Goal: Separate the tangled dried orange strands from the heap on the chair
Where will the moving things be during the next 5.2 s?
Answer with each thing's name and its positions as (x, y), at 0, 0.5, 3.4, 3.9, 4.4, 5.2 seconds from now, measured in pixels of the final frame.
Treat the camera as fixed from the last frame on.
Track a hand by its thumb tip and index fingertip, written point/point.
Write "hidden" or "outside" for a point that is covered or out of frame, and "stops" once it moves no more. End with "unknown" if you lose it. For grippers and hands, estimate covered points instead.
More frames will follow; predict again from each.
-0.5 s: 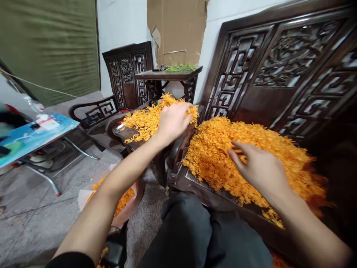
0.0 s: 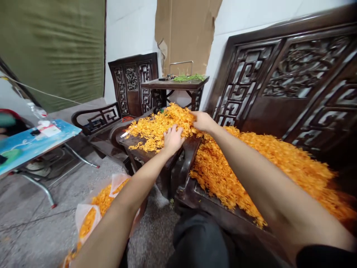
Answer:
branching sprig of dried orange strands: hidden (199, 111) (247, 84) (348, 141) hidden (289, 231)
left hand: (185, 137)/(183, 131) (182, 136)/(179, 132) (180, 122)/(181, 104) unknown
right hand: (193, 122)/(189, 111) (199, 105)/(198, 100) (265, 46)/(280, 48) unknown

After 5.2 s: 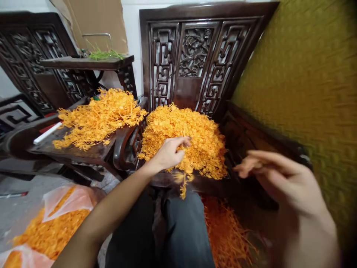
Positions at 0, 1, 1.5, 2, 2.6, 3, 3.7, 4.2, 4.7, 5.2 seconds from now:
branching sprig of dried orange strands: (185, 170) (193, 161) (195, 157) (201, 157) (213, 154) (224, 144) (198, 157) (181, 159) (170, 154) (174, 161)
left hand: (179, 150)/(190, 146) (175, 159)/(172, 159) (170, 153)/(162, 154) (171, 154)/(181, 143) (177, 157)/(174, 156) (184, 148)/(182, 130) (188, 157)/(184, 127) (187, 156)/(182, 132) (171, 140)/(174, 135) (177, 147)/(176, 144)
right hand: (256, 168)/(244, 152) (215, 165)/(219, 167) (230, 166)/(227, 167) (226, 162)/(223, 164) (243, 156)/(238, 155) (225, 147)/(217, 150) (191, 149)/(187, 151) (186, 137)/(183, 146) (170, 143)/(166, 147) (168, 152)/(166, 151)

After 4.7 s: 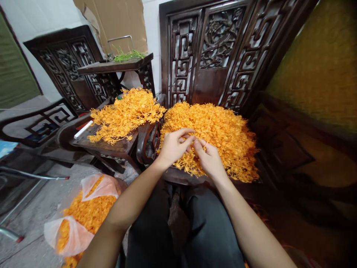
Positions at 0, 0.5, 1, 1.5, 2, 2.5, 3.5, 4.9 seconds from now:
branching sprig of dried orange strands: (192, 151) (197, 159) (209, 167) (231, 167) (214, 172) (203, 152) (187, 140) (187, 154)
left hand: (194, 137)/(196, 132) (201, 145)/(199, 141) (207, 155)/(204, 153) (193, 149)/(194, 134) (224, 137)/(223, 150) (190, 121)/(194, 132) (173, 125)/(173, 132) (182, 120)/(179, 134)
right hand: (193, 140)/(187, 144) (190, 149)/(187, 148) (204, 149)/(205, 162) (224, 149)/(221, 159) (203, 164)/(204, 171) (207, 159)/(221, 143) (206, 175)/(203, 180) (209, 137)/(205, 137)

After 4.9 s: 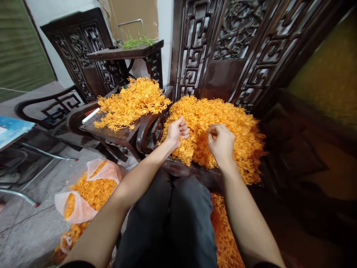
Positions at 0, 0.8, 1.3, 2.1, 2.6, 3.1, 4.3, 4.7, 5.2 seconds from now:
branching sprig of dried orange strands: (185, 147) (182, 149) (186, 145) (183, 140) (182, 144) (193, 148) (183, 148) (186, 149) (186, 149)
left hand: (184, 112)/(180, 126) (180, 113)/(180, 123) (182, 110)/(182, 119) (190, 112)/(180, 121) (194, 114)/(184, 125) (208, 150)/(189, 151) (187, 109)/(184, 127) (178, 106)/(179, 125) (178, 108)/(177, 127)
right hand: (211, 132)/(207, 132) (192, 158)/(184, 150) (207, 167)/(209, 162) (203, 152)/(207, 154) (192, 149)/(195, 159) (215, 126)/(217, 127) (249, 204)/(247, 204) (194, 164)/(190, 160) (200, 148)/(198, 150)

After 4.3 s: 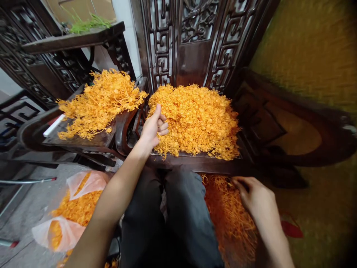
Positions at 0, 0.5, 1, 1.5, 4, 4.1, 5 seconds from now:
branching sprig of dried orange strands: (166, 143) (170, 143) (169, 143) (169, 143) (166, 135) (167, 136) (173, 136)
left hand: (163, 100)/(164, 120) (152, 99)/(158, 119) (154, 100)/(157, 121) (151, 102)/(154, 121) (140, 97)/(149, 115) (142, 97)/(152, 114) (150, 100)/(159, 113)
right hand: (234, 179)/(232, 179) (180, 157)/(175, 154) (183, 139)/(182, 141) (178, 130)/(175, 134) (168, 138)/(167, 133) (171, 134)/(170, 141) (173, 138)/(169, 145)

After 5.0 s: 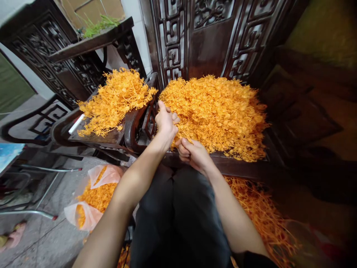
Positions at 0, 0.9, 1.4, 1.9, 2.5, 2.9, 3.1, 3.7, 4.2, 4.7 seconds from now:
branching sprig of dried orange strands: (182, 134) (177, 135) (182, 134) (180, 137) (178, 137) (173, 137) (174, 136) (179, 136) (185, 129) (176, 131)
left hand: (157, 97)/(167, 111) (159, 92)/(167, 110) (155, 92)/(164, 109) (160, 93)/(165, 114) (159, 91)/(165, 110) (147, 94)/(156, 115) (154, 94)/(161, 116) (154, 94)/(164, 114) (167, 103)/(178, 110) (153, 100)/(161, 107)
right hand: (181, 137)/(177, 144) (174, 127)/(179, 116) (197, 134)/(194, 141) (190, 128)/(188, 128) (196, 137)/(200, 142) (187, 137)/(183, 139) (179, 136)/(181, 141) (193, 137)/(187, 132) (185, 134)/(187, 128) (193, 152)/(193, 153)

